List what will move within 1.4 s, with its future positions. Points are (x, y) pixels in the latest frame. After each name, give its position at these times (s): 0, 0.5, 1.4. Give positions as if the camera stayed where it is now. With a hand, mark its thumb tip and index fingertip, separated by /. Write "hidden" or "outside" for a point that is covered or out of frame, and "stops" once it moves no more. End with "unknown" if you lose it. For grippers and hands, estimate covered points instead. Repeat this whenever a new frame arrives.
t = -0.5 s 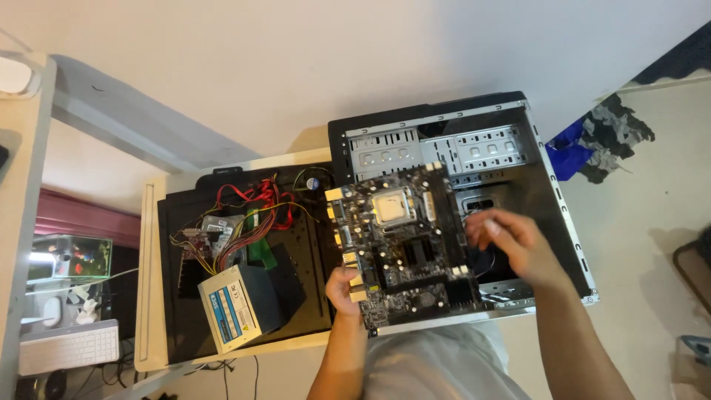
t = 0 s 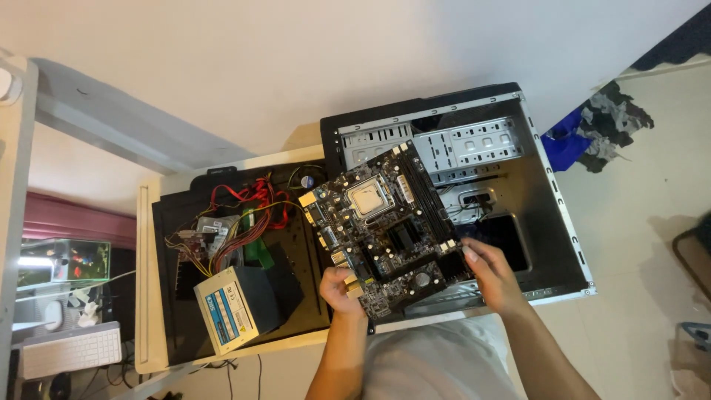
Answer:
right hand: (467, 248)/(464, 239) (453, 238)/(452, 252) (455, 266)/(448, 259)

